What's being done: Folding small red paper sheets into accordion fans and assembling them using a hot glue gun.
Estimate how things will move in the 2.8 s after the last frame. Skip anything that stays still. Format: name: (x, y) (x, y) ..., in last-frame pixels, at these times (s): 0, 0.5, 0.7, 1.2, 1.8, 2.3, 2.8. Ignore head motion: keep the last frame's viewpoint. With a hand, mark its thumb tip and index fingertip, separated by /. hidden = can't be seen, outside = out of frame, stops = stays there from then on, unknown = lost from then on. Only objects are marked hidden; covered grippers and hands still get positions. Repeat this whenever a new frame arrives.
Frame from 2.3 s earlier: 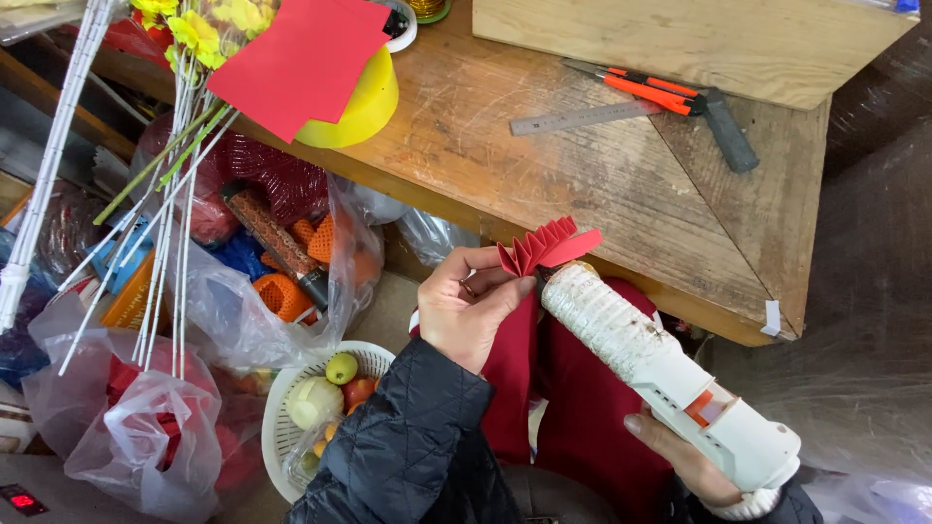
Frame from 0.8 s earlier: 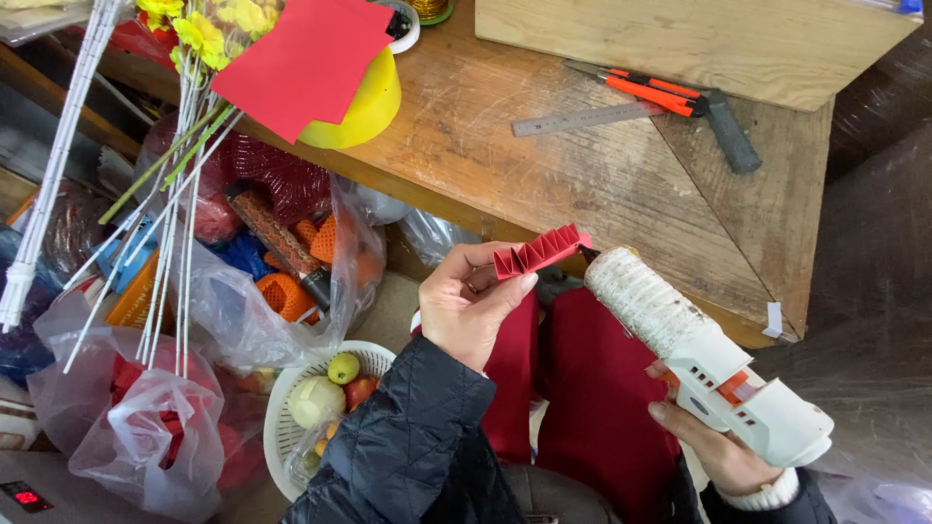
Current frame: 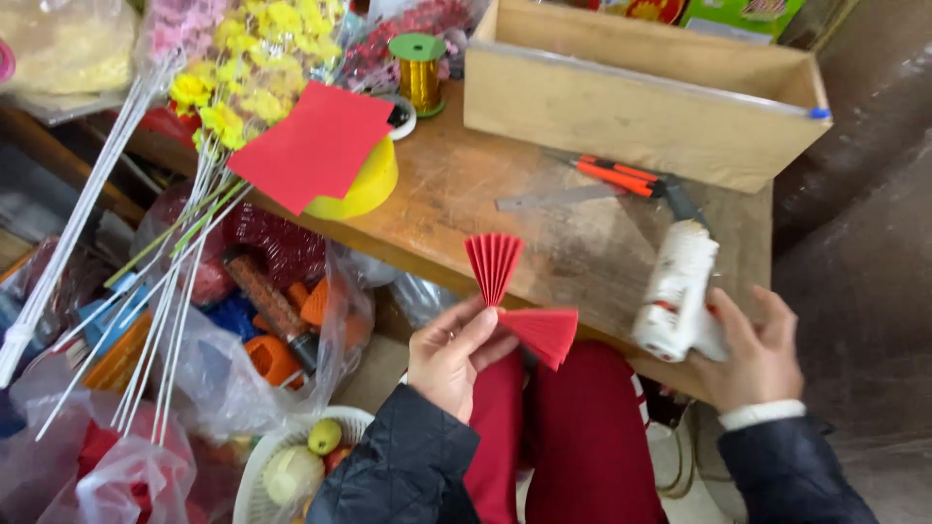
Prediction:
red pleated paper fan: (513, 303) (580, 339) (627, 358) (651, 366) (644, 354) (644, 358) (637, 392)
left hand: (490, 317)/(491, 301) (549, 345)/(552, 328) (577, 370)/(589, 353) (616, 401)/(611, 356) (612, 392)/(602, 347) (611, 392)/(604, 358) (622, 404)/(613, 383)
right hand: (689, 361)/(714, 300) (606, 434)/(641, 309) (672, 436)/(671, 293) (686, 413)/(689, 304) (688, 390)/(674, 327) (673, 387)/(684, 323) (642, 420)/(713, 317)

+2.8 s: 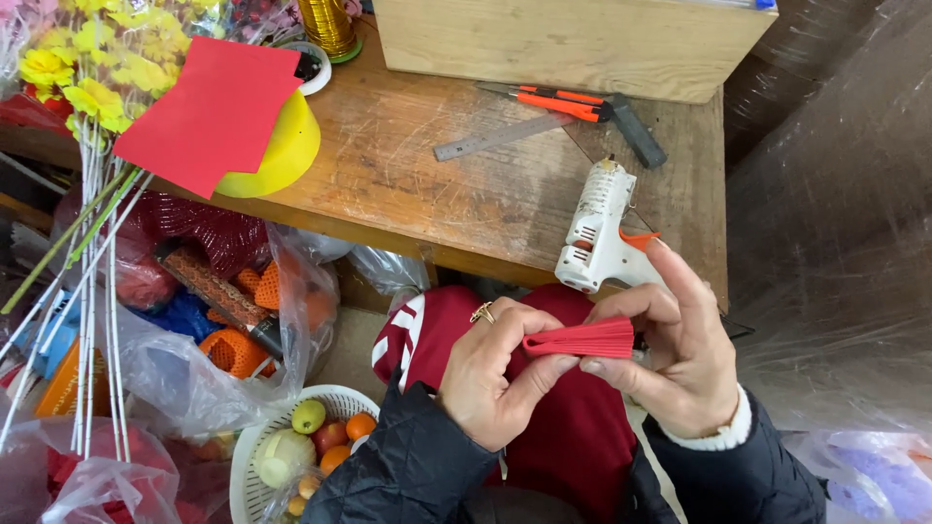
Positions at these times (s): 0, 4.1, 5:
red paper sheet: (207, 119) (497, 393) (424, 229)
left hand: (567, 355)/(557, 334) (443, 478)/(450, 417) (413, 236)/(395, 230)
right hand: (592, 366)/(655, 246) outside/(571, 461) (641, 274)/(657, 238)

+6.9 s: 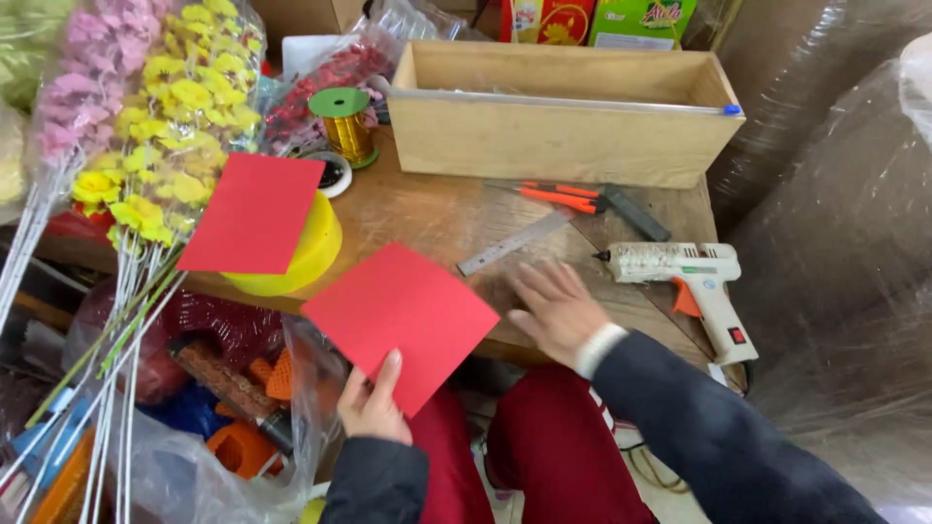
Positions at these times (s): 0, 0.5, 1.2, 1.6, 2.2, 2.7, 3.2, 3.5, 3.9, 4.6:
red paper sheet: (400, 322) (428, 330) (493, 282) (493, 279) (489, 261) (485, 260) (480, 258) (476, 258) (478, 258) (484, 256)
steel ruler: (513, 243) (496, 209) (509, 208) stops
left hand: (395, 355)/(377, 335) (414, 357)/(408, 338) (490, 344)/(453, 306) (488, 347)/(486, 332) (480, 318)/(477, 312) (525, 360)/(492, 306) (522, 372)/(493, 308) (519, 380)/(493, 309) stops
right hand: (519, 314)/(515, 276) (503, 249)/(501, 228) (527, 342)/(523, 334) (522, 348)/(518, 326) (509, 311)/(510, 308) (517, 313)/(515, 299) (508, 364)/(513, 312) (505, 367)/(511, 315) (504, 368)/(511, 314) (502, 359)/(516, 309)

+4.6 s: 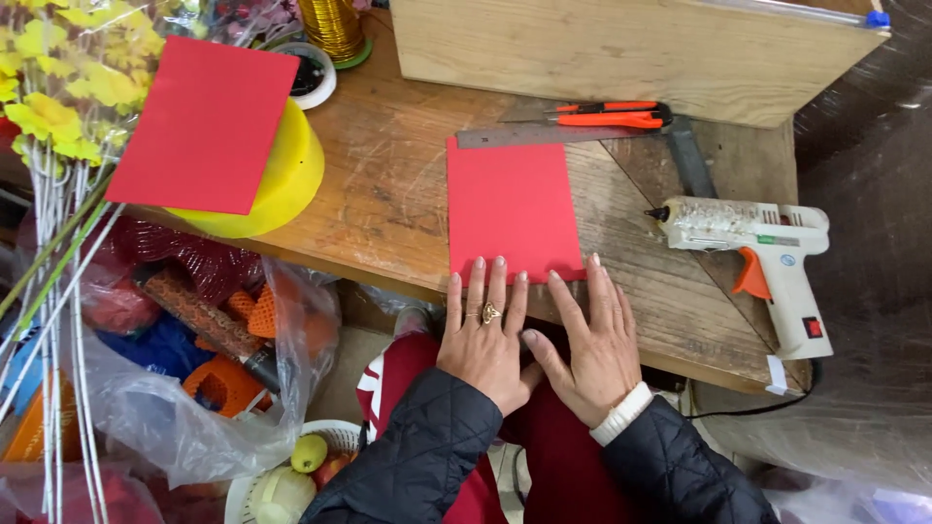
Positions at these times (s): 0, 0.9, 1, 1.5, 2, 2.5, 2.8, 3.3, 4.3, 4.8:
red paper sheet: (514, 210) (512, 211) (510, 213) (511, 213) (519, 217) (533, 223) (536, 226) (535, 248) (508, 224) (506, 221)
left hand: (540, 366)/(524, 275) (556, 365)/(529, 273) (560, 365)/(530, 271) (478, 360)/(442, 272) (467, 291)/(427, 273) (476, 292)/(468, 290) (495, 340)/(489, 341) (494, 321)/(486, 327) (493, 293)/(499, 284) (490, 285)/(491, 277)
right hand: (525, 339)/(548, 278) (578, 312)/(579, 275) (577, 314)/(579, 276) (577, 312)/(579, 275) (575, 318)/(586, 273) (570, 362)/(583, 321) (562, 367)/(548, 360) (538, 359)/(526, 350) (538, 292)/(534, 286) (545, 273)/(539, 263)

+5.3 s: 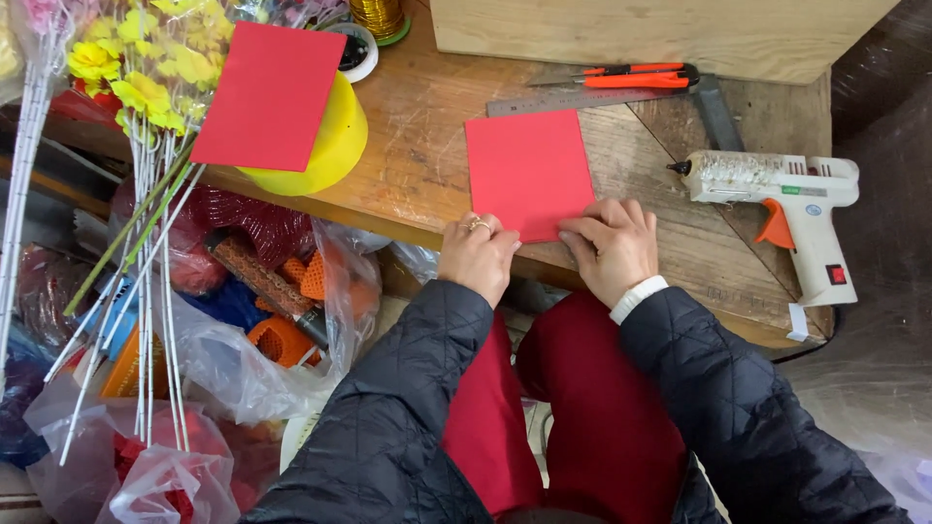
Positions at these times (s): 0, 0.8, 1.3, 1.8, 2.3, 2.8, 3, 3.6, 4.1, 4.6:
red paper sheet: (530, 175) (534, 181) (548, 171) (549, 172) (551, 171) stops
left hand: (521, 245)/(514, 242) (567, 310)/(541, 243) (580, 304)/(549, 231) (593, 312)/(566, 232) (588, 313)/(567, 235) (591, 314)/(573, 236) stops
right hand: (564, 235)/(564, 229) (584, 265)/(593, 233) (605, 249)/(597, 233) (607, 258)/(592, 238) (607, 256)/(591, 238) (608, 258)/(593, 232) (611, 242)/(592, 226) (617, 252)/(591, 227) (613, 255)/(588, 227) (603, 275)/(584, 238)

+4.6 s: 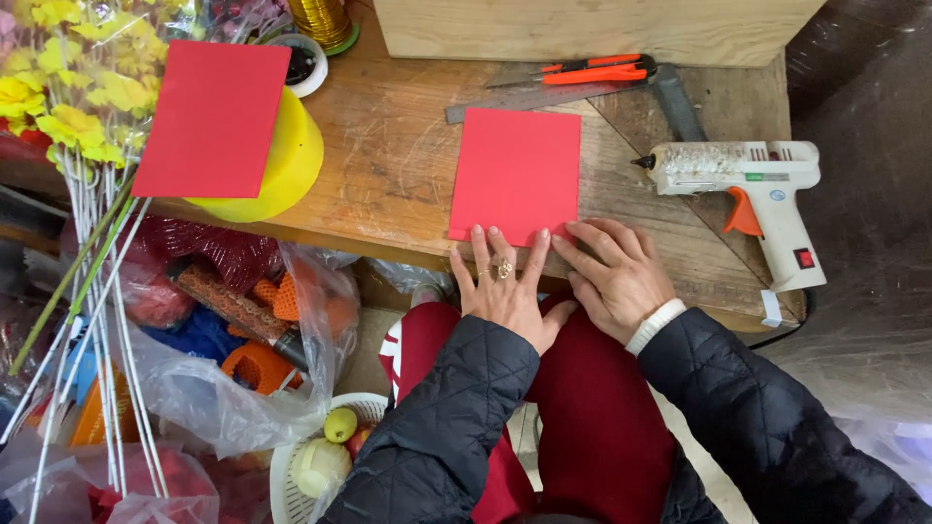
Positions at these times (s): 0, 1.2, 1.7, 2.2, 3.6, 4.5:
red paper sheet: (517, 176) (510, 178) (508, 177) (509, 177) (509, 248) (484, 200)
left hand: (571, 312)/(543, 232) (530, 317)/(507, 233) (538, 314)/(507, 232) (542, 312)/(524, 232) (490, 299)/(488, 293) (481, 261)/(490, 248)
right hand: (573, 275)/(552, 240) (518, 287)/(517, 239) (557, 281)/(550, 241) (569, 287)/(565, 244) (534, 345)/(521, 319) (541, 275)/(539, 254)

